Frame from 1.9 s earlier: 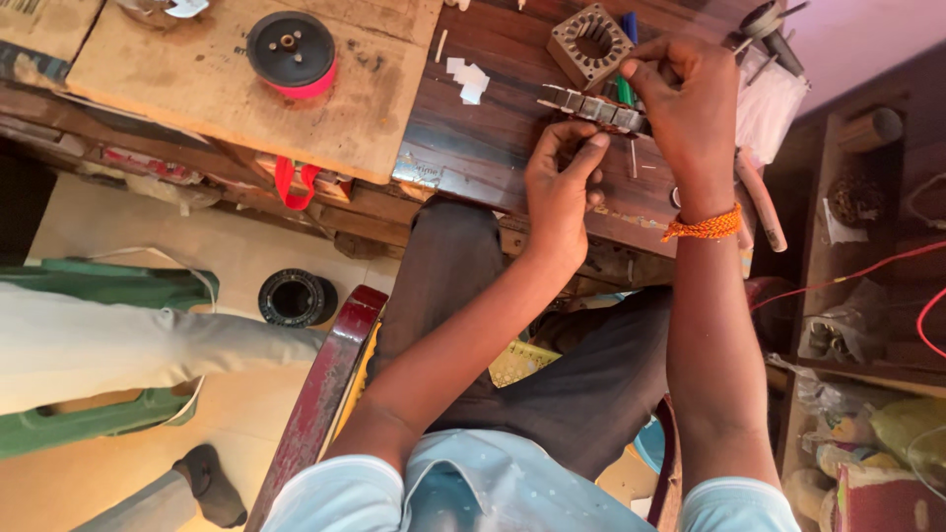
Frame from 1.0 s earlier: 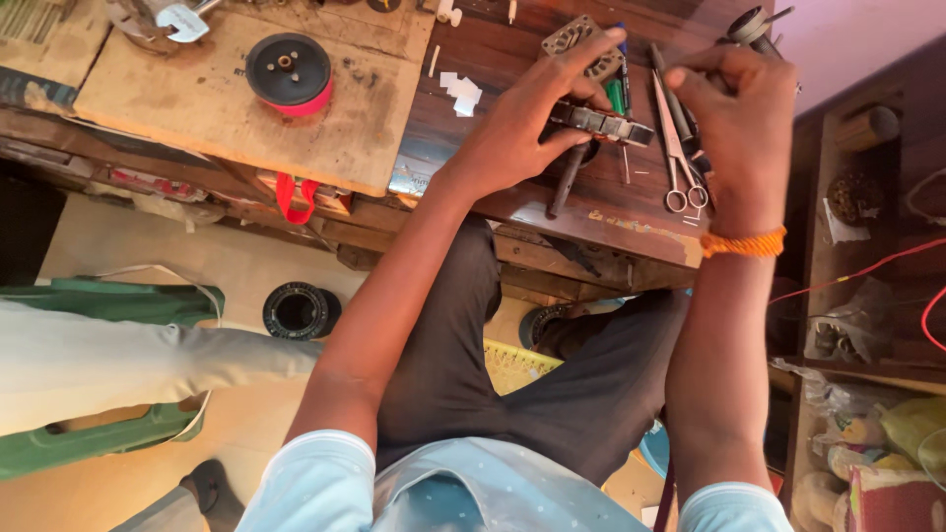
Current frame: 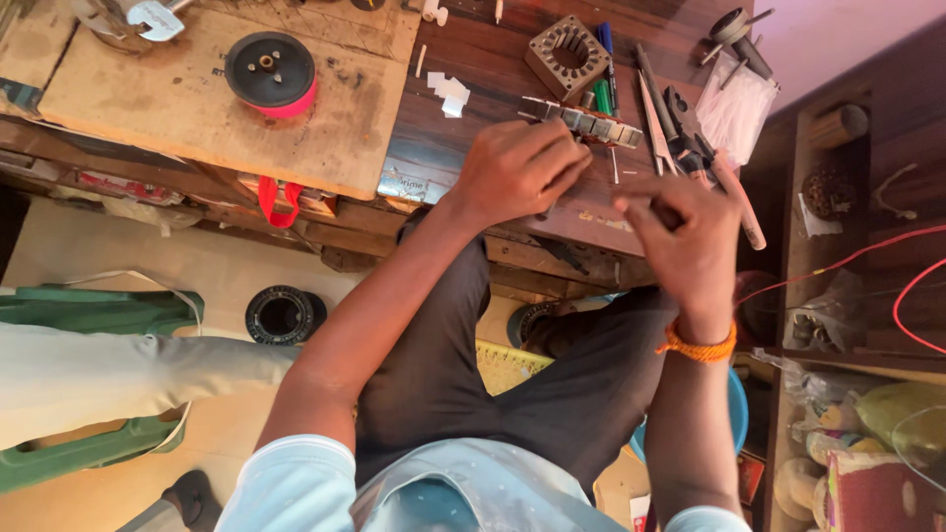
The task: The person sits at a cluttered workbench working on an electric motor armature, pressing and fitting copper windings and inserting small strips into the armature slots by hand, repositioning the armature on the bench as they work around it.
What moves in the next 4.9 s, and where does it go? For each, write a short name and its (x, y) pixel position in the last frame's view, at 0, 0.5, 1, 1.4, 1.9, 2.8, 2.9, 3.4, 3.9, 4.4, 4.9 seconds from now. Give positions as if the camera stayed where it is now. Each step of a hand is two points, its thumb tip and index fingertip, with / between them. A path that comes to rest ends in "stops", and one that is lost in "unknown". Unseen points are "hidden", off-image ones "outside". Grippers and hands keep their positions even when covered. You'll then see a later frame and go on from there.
motor armature with shaft: (582, 123) (579, 121) (592, 129) (591, 131) (583, 128) (592, 125) (600, 128) (604, 128) (590, 129) (583, 126) (594, 131)
thin copper wire: (603, 180) (590, 99) (623, 134) (607, 160) (587, 193) (614, 96) (613, 107) (609, 164) (580, 191) hidden hidden
left hand: (581, 159)/(574, 154) (574, 142)/(555, 146) (593, 149)/(618, 66) (580, 156)/(612, 134) (566, 180)/(589, 166) (585, 146)/(561, 94) (598, 147)/(600, 87) (600, 150)/(620, 60) (568, 168)/(590, 154) (571, 156)/(557, 152) (592, 150)/(609, 108)
right hand: (621, 195)/(625, 182) (604, 84)/(611, 81) (640, 134)/(644, 129) (581, 183)/(586, 175) (595, 210)/(600, 198) (630, 82)/(633, 80) (645, 91)/(646, 86) (621, 175)/(626, 169) (580, 204)/(596, 210) (600, 108)/(609, 105) (645, 94)/(643, 86)

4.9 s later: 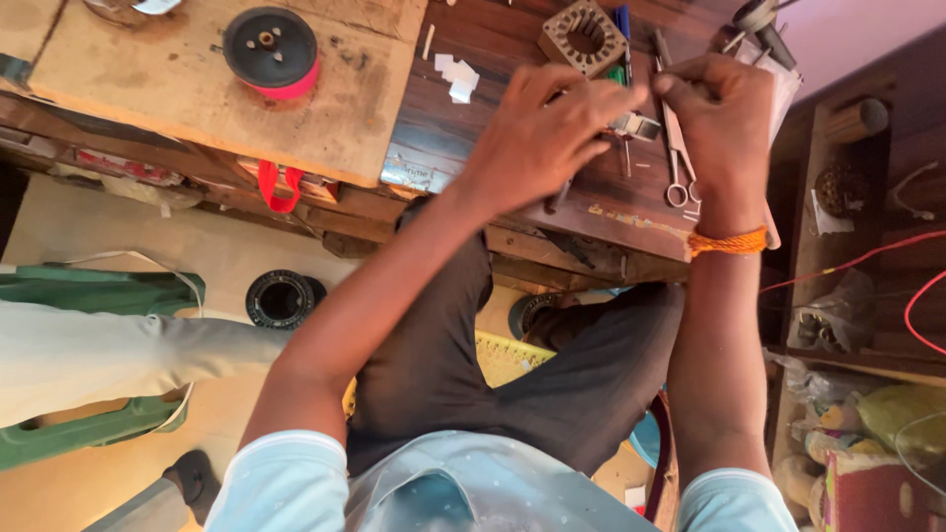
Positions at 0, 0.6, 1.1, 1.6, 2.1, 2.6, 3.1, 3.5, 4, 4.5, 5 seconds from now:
thin copper wire: hidden hidden (612, 147) (622, 93) (623, 130) (625, 171) (608, 90) (662, 113) (627, 148) (613, 161) (598, 190)
left hand: (602, 142)/(624, 97) (595, 147)/(628, 107) (587, 146)/(574, 148) (582, 134)/(586, 126) (606, 148)/(624, 105) (594, 149)/(582, 147) (589, 136)/(571, 139) (606, 132)/(632, 92) (603, 140)/(621, 103) (600, 140)/(619, 103) (589, 163)/(588, 155)
right hand: (661, 82)/(660, 73) (595, 174)/(598, 165) (637, 158)/(643, 149) (640, 80)/(646, 79) (622, 159)/(626, 152) (649, 182)/(653, 169) (622, 73)/(630, 69) (682, 113)/(682, 110) (644, 153)/(649, 152) (628, 174)/(630, 170) (615, 215)/(617, 203)

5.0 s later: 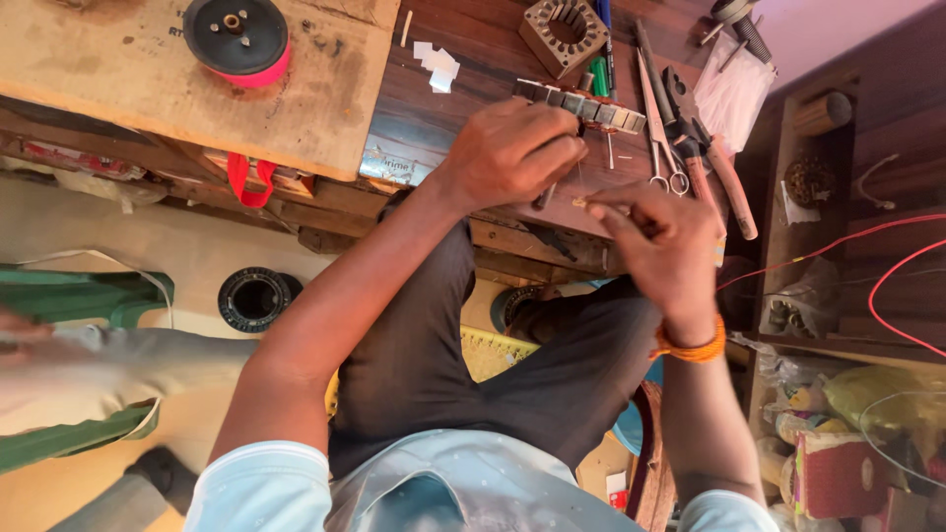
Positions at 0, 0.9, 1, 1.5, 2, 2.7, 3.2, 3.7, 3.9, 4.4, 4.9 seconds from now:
thin copper wire: (581, 180) (631, 100) (633, 112) (618, 115) (606, 111) (588, 104) (609, 83) (596, 132) (596, 140) (597, 161) (579, 89)
left hand: (572, 152)/(571, 145) (587, 132)/(612, 78) (588, 134)/(608, 70) (588, 137)/(605, 92) (587, 142)/(603, 105) (568, 136)/(553, 134) (574, 133)/(591, 115) (584, 139)/(595, 101) (590, 140)/(599, 106) (575, 152)/(571, 140) (568, 134)/(554, 139)
right hand: (598, 205)/(600, 193) (653, 98)/(653, 97) (653, 114)/(654, 113) (637, 115)/(639, 119) (575, 177)/(571, 168) (604, 102)/(608, 95) (633, 69)/(635, 62) (617, 141)/(622, 140) (581, 162)/(587, 150) (618, 175)/(623, 171) (597, 79)/(599, 65)

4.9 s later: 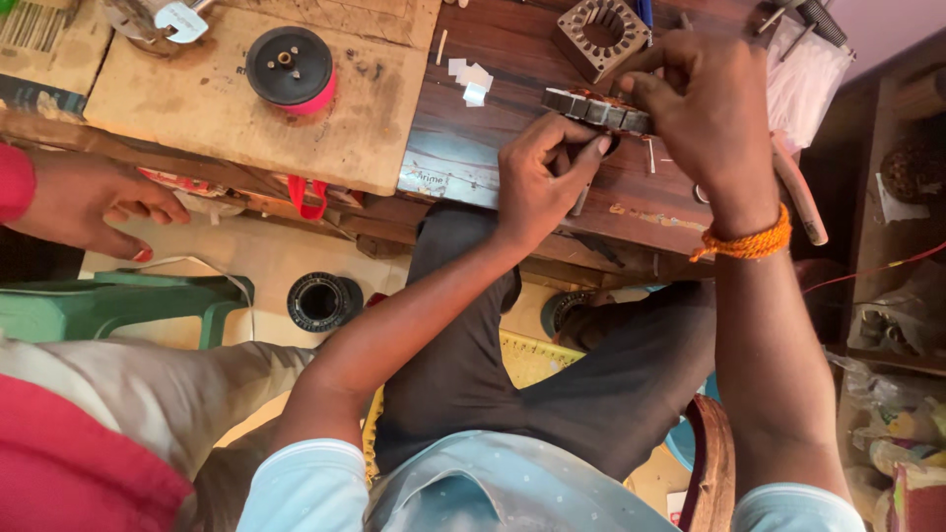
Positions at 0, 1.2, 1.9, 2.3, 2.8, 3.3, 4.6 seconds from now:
thin copper wire: (615, 93) hidden (610, 91) (616, 111) (623, 135) (630, 159) (624, 103)
left hand: (603, 141)/(589, 146) (605, 156)/(613, 151) (600, 144)/(575, 148) (621, 149)/(628, 101) (610, 149)/(636, 119) (616, 149)/(626, 102) (608, 151)/(593, 154)
right hand: (633, 82)/(635, 68) (617, 209)/(618, 197) (627, 78)/(632, 73) (678, 86)/(685, 82) (627, 168)/(632, 166) (651, 175)/(655, 167) (640, 73)/(646, 74)

